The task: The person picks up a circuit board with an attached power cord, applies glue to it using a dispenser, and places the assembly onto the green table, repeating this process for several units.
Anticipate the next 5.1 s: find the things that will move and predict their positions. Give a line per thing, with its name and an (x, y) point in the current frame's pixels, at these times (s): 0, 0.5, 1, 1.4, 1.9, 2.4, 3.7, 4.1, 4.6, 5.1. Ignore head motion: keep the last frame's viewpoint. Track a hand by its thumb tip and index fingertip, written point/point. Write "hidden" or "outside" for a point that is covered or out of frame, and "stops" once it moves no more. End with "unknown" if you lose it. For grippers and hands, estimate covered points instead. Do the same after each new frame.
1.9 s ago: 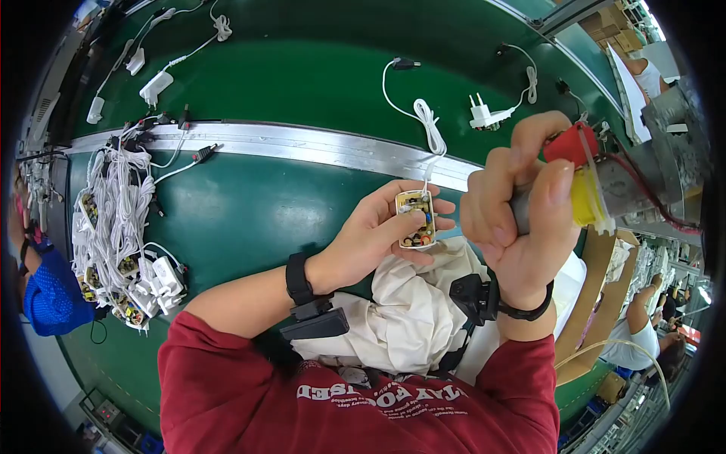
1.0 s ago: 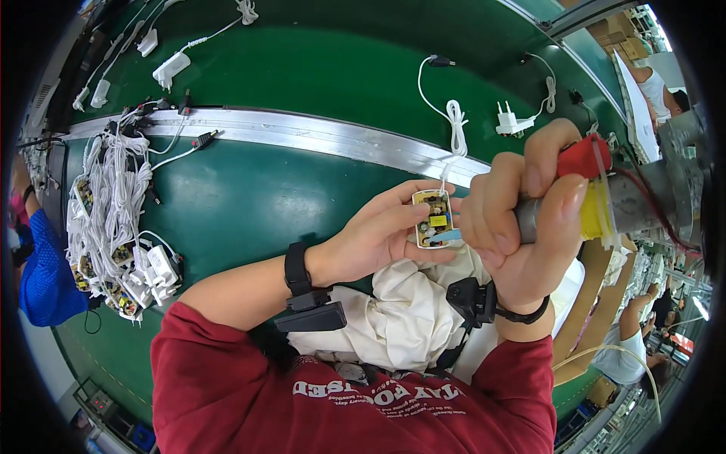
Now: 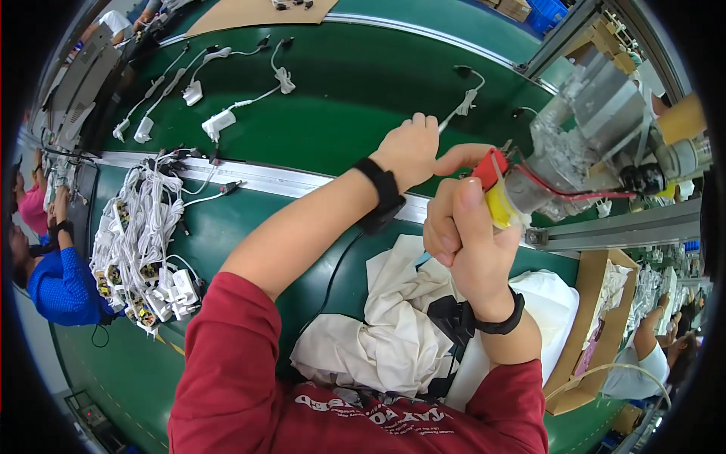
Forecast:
glue dispenser with blue nozzle: (504, 204) (512, 188) (519, 173) (464, 153) (432, 157) (427, 167) (386, 181) (469, 172) (605, 198) (611, 279)
white adapter circuit board with cord: (218, 124) (231, 116) (375, 202) (396, 249) (395, 249) (388, 235) (395, 244) (404, 208) (420, 112) (460, 146)
left hand: (444, 147)/(439, 122) (237, 114)/(232, 102) (385, 177)/(392, 182) (398, 236)/(408, 220) (387, 236)/(399, 217) (378, 217)/(389, 204) (357, 210)/(378, 207) (404, 188)/(418, 177) (461, 127)/(472, 103) (499, 408)/(519, 397)

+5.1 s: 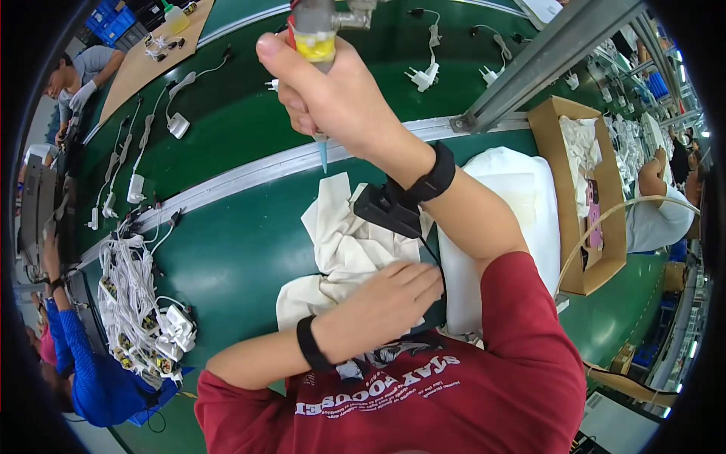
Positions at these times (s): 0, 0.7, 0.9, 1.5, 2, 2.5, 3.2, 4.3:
glue dispenser with blue nozzle: (315, 45) (348, 55) (226, 199) (63, 269) (75, 207) (145, 118) (204, 64) (182, 93)
white adapter circuit board with cord: (177, 125) (177, 125) (177, 125) (177, 125) (177, 125) (216, 105) (277, 126) (305, 179)
left hand: (412, 311)/(438, 288) (522, 360)/(552, 338) (527, 354)/(553, 339) (464, 388)/(528, 361) (301, 305)/(360, 334) (161, 122)/(151, 121) (207, 103)/(217, 98) (228, 157)/(234, 140)
right hand: (266, 46)/(275, 66) (202, 54)/(266, 102) (63, 272)/(152, 237) (43, 289)/(63, 282) (62, 225)/(77, 222) (131, 123)/(140, 129) (181, 73)/(186, 79) (180, 86)/(188, 99)

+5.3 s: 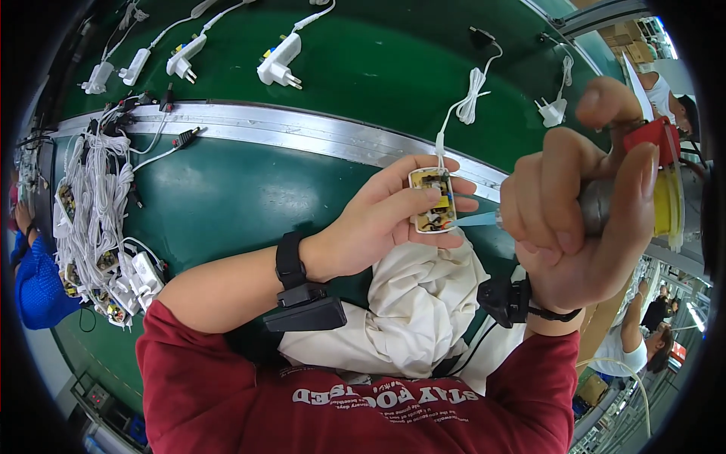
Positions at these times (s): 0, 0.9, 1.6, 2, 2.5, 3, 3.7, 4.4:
glue dispenser with blue nozzle: (665, 202) (697, 228) hidden hidden (702, 203) (697, 202) (683, 241) (670, 269)
white adapter circuit board with cord: (432, 201) (490, 163) (530, 123) stops
white adapter circuit board with cord: (279, 61) (279, 61) (382, 43) (479, 207) (466, 250) (452, 237) (431, 218) (438, 225)
left hand: (434, 191)/(453, 166) (496, 149)/(513, 132) (367, 64)/(349, 36) (489, 183)/(470, 159) (474, 256)/(488, 206) (459, 244)/(475, 201) (431, 211)/(452, 176) (431, 209)/(463, 185)

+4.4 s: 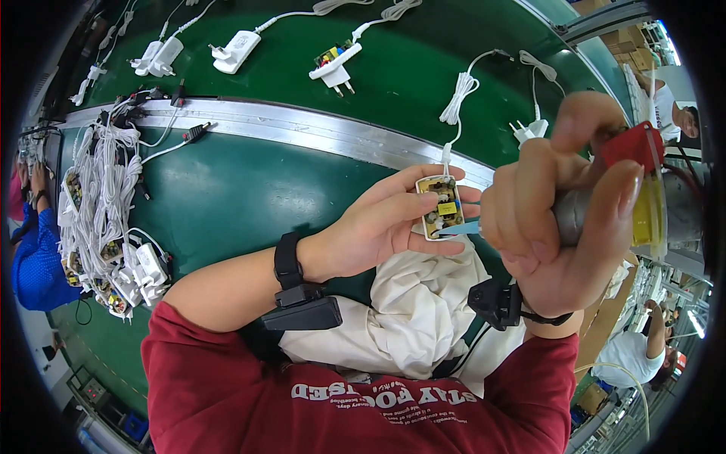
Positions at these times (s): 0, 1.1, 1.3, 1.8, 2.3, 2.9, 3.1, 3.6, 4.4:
glue dispenser with blue nozzle: (647, 213) hidden hidden (698, 186) (669, 163) (668, 198) (667, 196) (654, 207) (684, 235)
white adapter circuit board with cord: (440, 208) (542, 123) (542, 123) (542, 123) (542, 123) (542, 123) (542, 123) (542, 123) hidden
white adapter circuit board with cord: (335, 64) (465, 57) (482, 139) (470, 235) (468, 220) (443, 199) (440, 200) (448, 204) (549, 89)
left hand: (433, 193)/(463, 175) (452, 83)/(427, 67) (487, 143)/(466, 121) (476, 237)/(482, 207) (473, 232)/(487, 195) (451, 201)/(467, 170) (448, 200)/(464, 168) (444, 193)/(469, 167) (569, 120)/(578, 95)

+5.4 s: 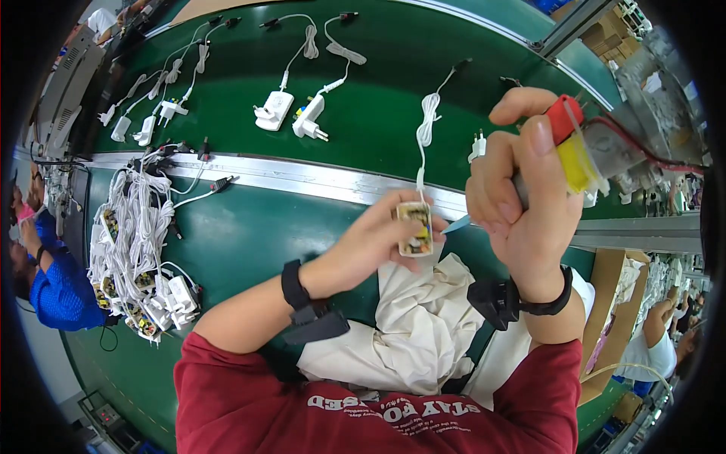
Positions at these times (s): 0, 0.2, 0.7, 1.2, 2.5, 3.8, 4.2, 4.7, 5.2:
glue dispenser with blue nozzle: (577, 162) (550, 149) (500, 140) (455, 167) (279, 186) (450, 87) (524, 121) (526, 173) (522, 167)
white adapter circuit board with cord: (415, 228) (401, 238) (360, 224) (326, 211) (346, 124) (341, 111) stops
white adapter circuit board with cord: (309, 117) (309, 117) (309, 117) (309, 117) (309, 117) (303, 212) (346, 220) (360, 214) (355, 210)
left hand: (420, 220)/(429, 198) (421, 255)/(434, 222) (397, 247)/(414, 214) (367, 218)/(387, 194) (394, 129)/(388, 102) (368, 243)/(384, 211) (398, 250)/(413, 212) (400, 226)/(414, 205) (392, 213)/(419, 198)
right hand: (541, 111)/(499, 113) (516, 99)/(480, 116) (463, 90)/(441, 116) (427, 122)/(406, 147) (232, 134)/(268, 120) (411, 41)/(388, 79) (489, 63)/(443, 94) (507, 106)/(450, 121) (483, 131)/(447, 141)

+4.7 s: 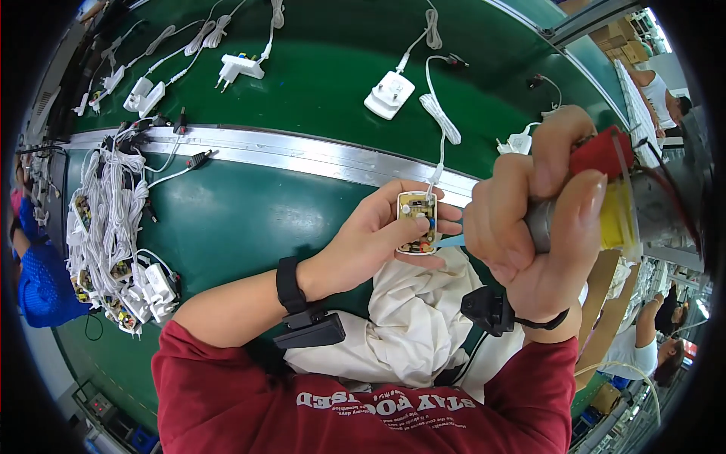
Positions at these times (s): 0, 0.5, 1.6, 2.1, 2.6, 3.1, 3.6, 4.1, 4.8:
glue dispenser with blue nozzle: (617, 216) (622, 214) (607, 218) (601, 178) (620, 159) (630, 169) (617, 196) (626, 208) (628, 199)
white adapter circuit board with cord: (416, 222) (423, 222) (500, 127) (499, 130) (499, 130) (499, 130) (499, 130) (499, 130) hidden
white adapter circuit board with cord: (388, 94) (388, 94) (388, 94) (442, 86) (422, 244) (410, 248) (368, 211) (374, 211) (413, 154)
left hand: (425, 219)/(438, 196) (421, 207)/(446, 190) (529, 160)/(533, 140) (429, 109)/(430, 99) (427, 246)/(441, 209) (427, 257)/(443, 212) (400, 214)/(420, 181) (398, 196)/(431, 179) (456, 164)/(476, 142)
right hand: (621, 150)/(536, 132) (609, 177)/(533, 154) (599, 166)/(520, 130) (581, 110)/(503, 95) (600, 89)/(532, 86) (608, 92)/(542, 103) (610, 101)/(507, 94) (607, 119)/(499, 98) (622, 141)/(498, 94)

